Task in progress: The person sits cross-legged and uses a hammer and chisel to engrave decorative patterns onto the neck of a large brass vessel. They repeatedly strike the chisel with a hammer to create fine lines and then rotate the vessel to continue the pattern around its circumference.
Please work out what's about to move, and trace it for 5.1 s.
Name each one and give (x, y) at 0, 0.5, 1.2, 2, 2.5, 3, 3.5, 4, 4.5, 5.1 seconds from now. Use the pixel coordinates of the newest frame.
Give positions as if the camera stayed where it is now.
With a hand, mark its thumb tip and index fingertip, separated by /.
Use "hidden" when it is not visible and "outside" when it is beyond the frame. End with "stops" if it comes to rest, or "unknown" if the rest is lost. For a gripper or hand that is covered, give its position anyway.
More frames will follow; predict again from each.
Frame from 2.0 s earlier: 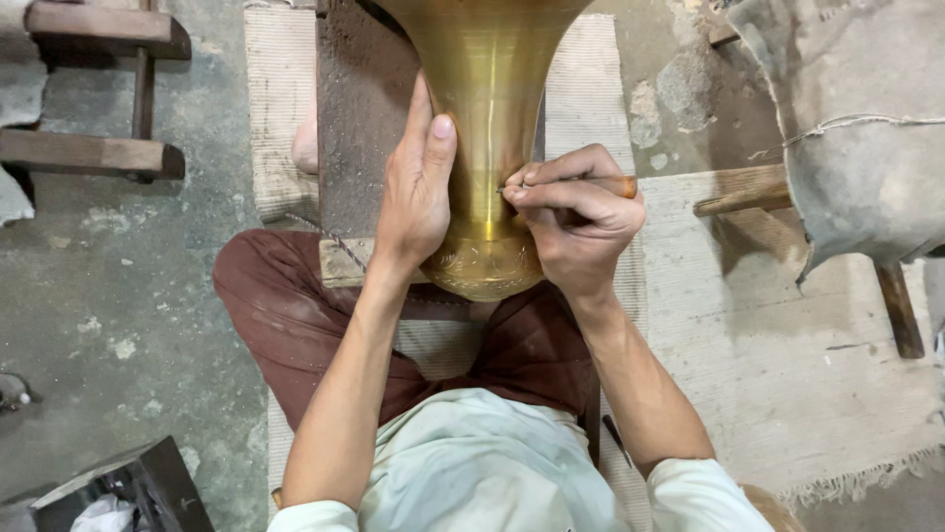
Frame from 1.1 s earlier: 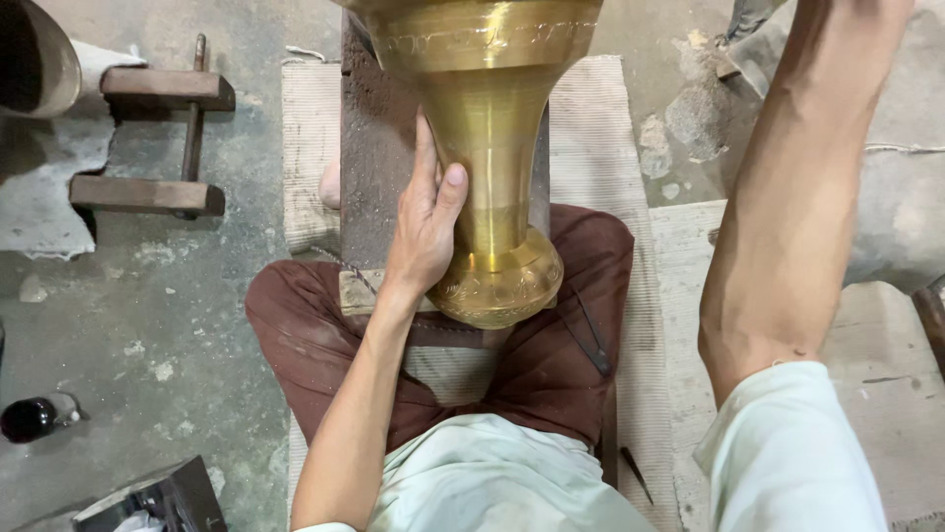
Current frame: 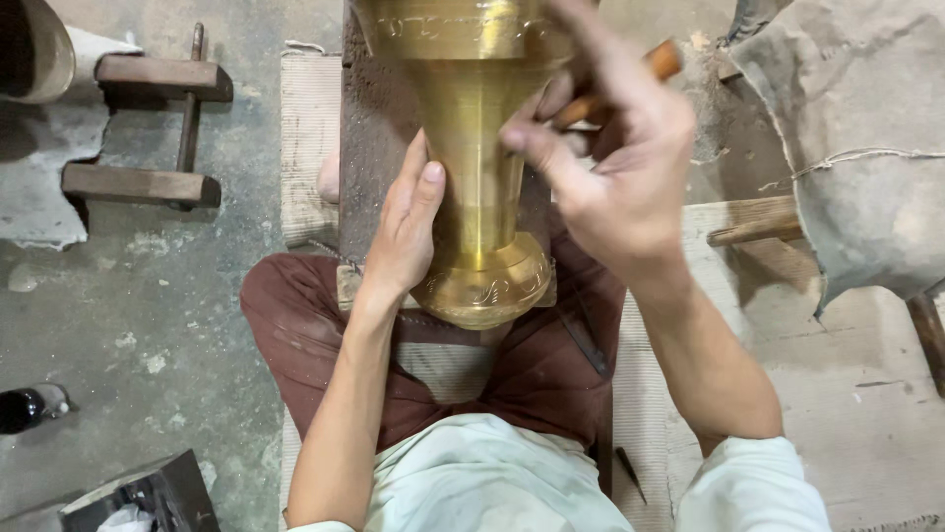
large brass vessel: (475, 136) (492, 139) (494, 140) (495, 153) (494, 150) (490, 160) (482, 165) (473, 169) (455, 160) (440, 158)
wooden-handled engraving tool: (605, 95) (559, 160) (568, 165) (570, 167) (566, 170) (572, 182) (571, 191) (571, 197) (564, 178) (539, 168)
left hand: (431, 163)/(436, 116) (447, 164)/(450, 115) (454, 164)/(455, 114) (450, 166)/(454, 112) (451, 166)/(449, 113) (445, 169)/(444, 119) (436, 173)/(436, 126) (424, 179)/(426, 125) (411, 176)/(416, 125) (399, 181)/(411, 137)
right hand: (534, 128)/(571, 50) (499, 164)/(496, 142) (515, 162)/(500, 161) (527, 172)/(505, 178) (521, 175)/(501, 182) (515, 193)/(512, 202) (513, 199)/(515, 214) (518, 214)/(521, 230) (532, 179)/(548, 159) (510, 167)/(526, 149)

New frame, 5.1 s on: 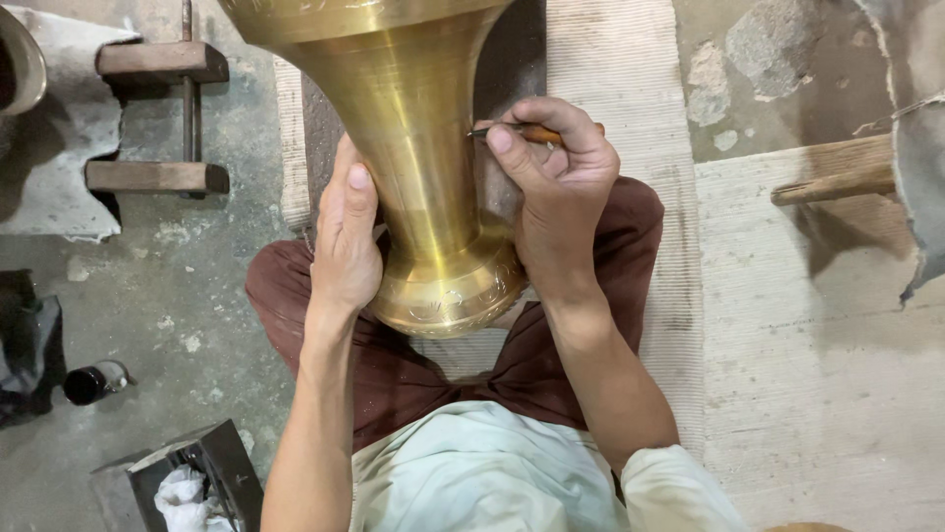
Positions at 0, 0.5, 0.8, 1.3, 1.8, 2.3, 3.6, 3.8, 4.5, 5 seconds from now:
large brass vessel: (411, 133) (409, 133) (410, 135) (412, 135) (411, 137) (410, 138) (432, 142) (431, 142) (436, 125) (441, 115)
wooden-handled engraving tool: (532, 133) (539, 140) (538, 143) (541, 152) (540, 151) (541, 166) (548, 200) (548, 203) (553, 204) (590, 247)
left hand: (355, 168)/(381, 108) (353, 170)/(379, 108) (353, 170)/(380, 108) (355, 171)/(381, 105) (356, 173)/(384, 106) (354, 172)/(385, 105) (363, 171)/(386, 107) (364, 170)/(384, 105) (370, 157)/(383, 92) (468, 218)/(382, 106)
right hand: (497, 135)/(514, 112) (496, 139)/(503, 129) (495, 145)/(502, 138) (500, 156)/(508, 149) (498, 155)/(505, 147) (495, 176)/(503, 169) (488, 206)/(500, 204) (489, 210)/(498, 213) (491, 211)/(503, 207) (518, 289)/(546, 206)

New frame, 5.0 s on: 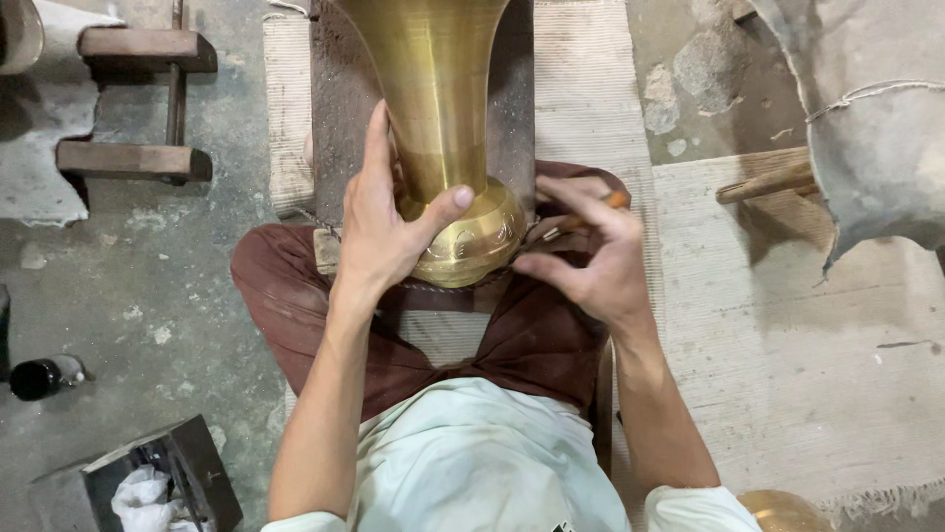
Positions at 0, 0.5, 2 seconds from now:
large brass vessel: (437, 103) (428, 78) (423, 62)
wooden-handled engraving tool: (573, 220) (522, 204) (597, 235)
left hand: (466, 191)/(385, 91) (465, 159)/(394, 40) (371, 270)/(358, 218)
right hand: (508, 260)/(533, 185) (459, 263)/(484, 158) (552, 239)/(550, 240)

